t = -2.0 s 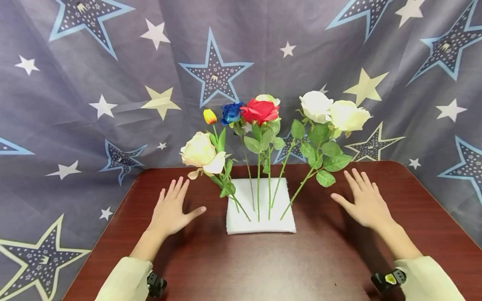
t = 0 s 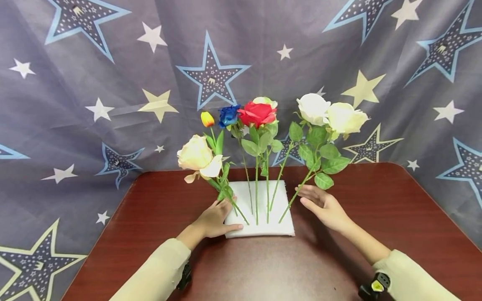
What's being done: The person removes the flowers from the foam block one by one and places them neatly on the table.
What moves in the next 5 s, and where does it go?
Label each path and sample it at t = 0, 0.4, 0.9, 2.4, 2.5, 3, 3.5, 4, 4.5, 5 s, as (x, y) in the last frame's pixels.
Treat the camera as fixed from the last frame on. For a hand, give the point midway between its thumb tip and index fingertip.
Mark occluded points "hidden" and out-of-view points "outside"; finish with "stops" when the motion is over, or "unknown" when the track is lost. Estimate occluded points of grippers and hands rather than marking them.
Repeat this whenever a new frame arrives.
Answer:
white foam block: (260, 209) (259, 209) (257, 210) (211, 214) stops
cream rose with leafy stem: (321, 157) (321, 157) (318, 159) (257, 162) (257, 161) (258, 161) (260, 160) (263, 161) (268, 163) (273, 165)
left hand: (234, 211) (235, 211) (232, 211) (189, 216) stops
right hand: (294, 194) (291, 191) (287, 189) (239, 188) (238, 187) (241, 186) (244, 185) (246, 185) (249, 184) (253, 183)

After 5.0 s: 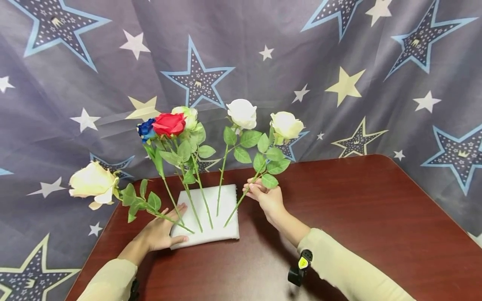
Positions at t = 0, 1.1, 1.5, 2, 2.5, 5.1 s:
cream rose with leafy stem: (262, 165) (266, 168) (267, 167) (277, 166) (300, 176) (354, 195)
right hand: (244, 183) (245, 182) (246, 181) (264, 176) (293, 179) (355, 181)

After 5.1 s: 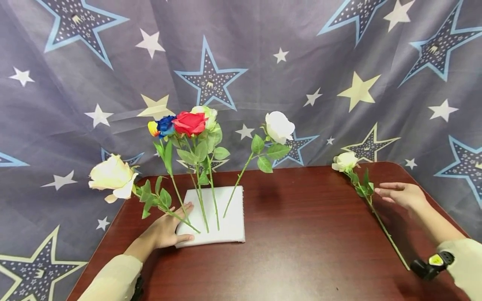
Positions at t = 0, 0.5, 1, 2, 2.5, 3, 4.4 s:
white rose with leafy stem: (251, 157) (251, 157) (251, 157) (251, 157) (251, 157) (246, 156) (269, 150)
right hand: (366, 187) (337, 164) (294, 166) (250, 176) (231, 185) (228, 185) (248, 174)

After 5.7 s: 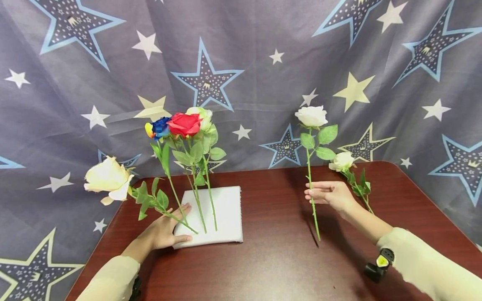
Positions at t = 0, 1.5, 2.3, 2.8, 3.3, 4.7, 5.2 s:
white rose with leafy stem: (310, 169) (344, 204) (349, 206) stops
right hand: (304, 188) (339, 217) unknown

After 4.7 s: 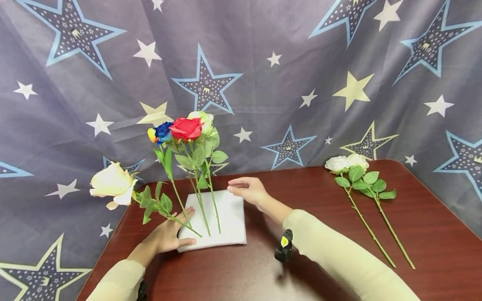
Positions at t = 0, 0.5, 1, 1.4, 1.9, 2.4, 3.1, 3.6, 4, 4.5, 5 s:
pale green rose with leafy stem: (208, 167) (208, 167) (217, 167) (227, 167) (230, 167) (234, 166) (238, 166) (236, 164) (249, 157) (263, 170) (272, 182)
right hand: (224, 186) (207, 195) (212, 194) (218, 192) (219, 193) (223, 191) (223, 190) (223, 186) (234, 179) (251, 184) (264, 195)

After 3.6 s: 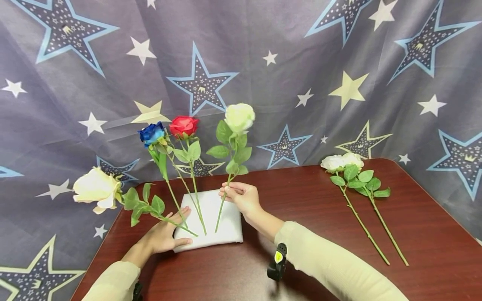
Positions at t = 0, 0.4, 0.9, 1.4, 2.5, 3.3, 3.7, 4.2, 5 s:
pale green rose with leafy stem: (232, 163) (245, 156) (259, 170) (269, 181) (310, 199) (338, 205) (341, 204) stops
right hand: (219, 185) (230, 179) (247, 184) (260, 195) (302, 211) (333, 214) (338, 213) (340, 209) (311, 195)

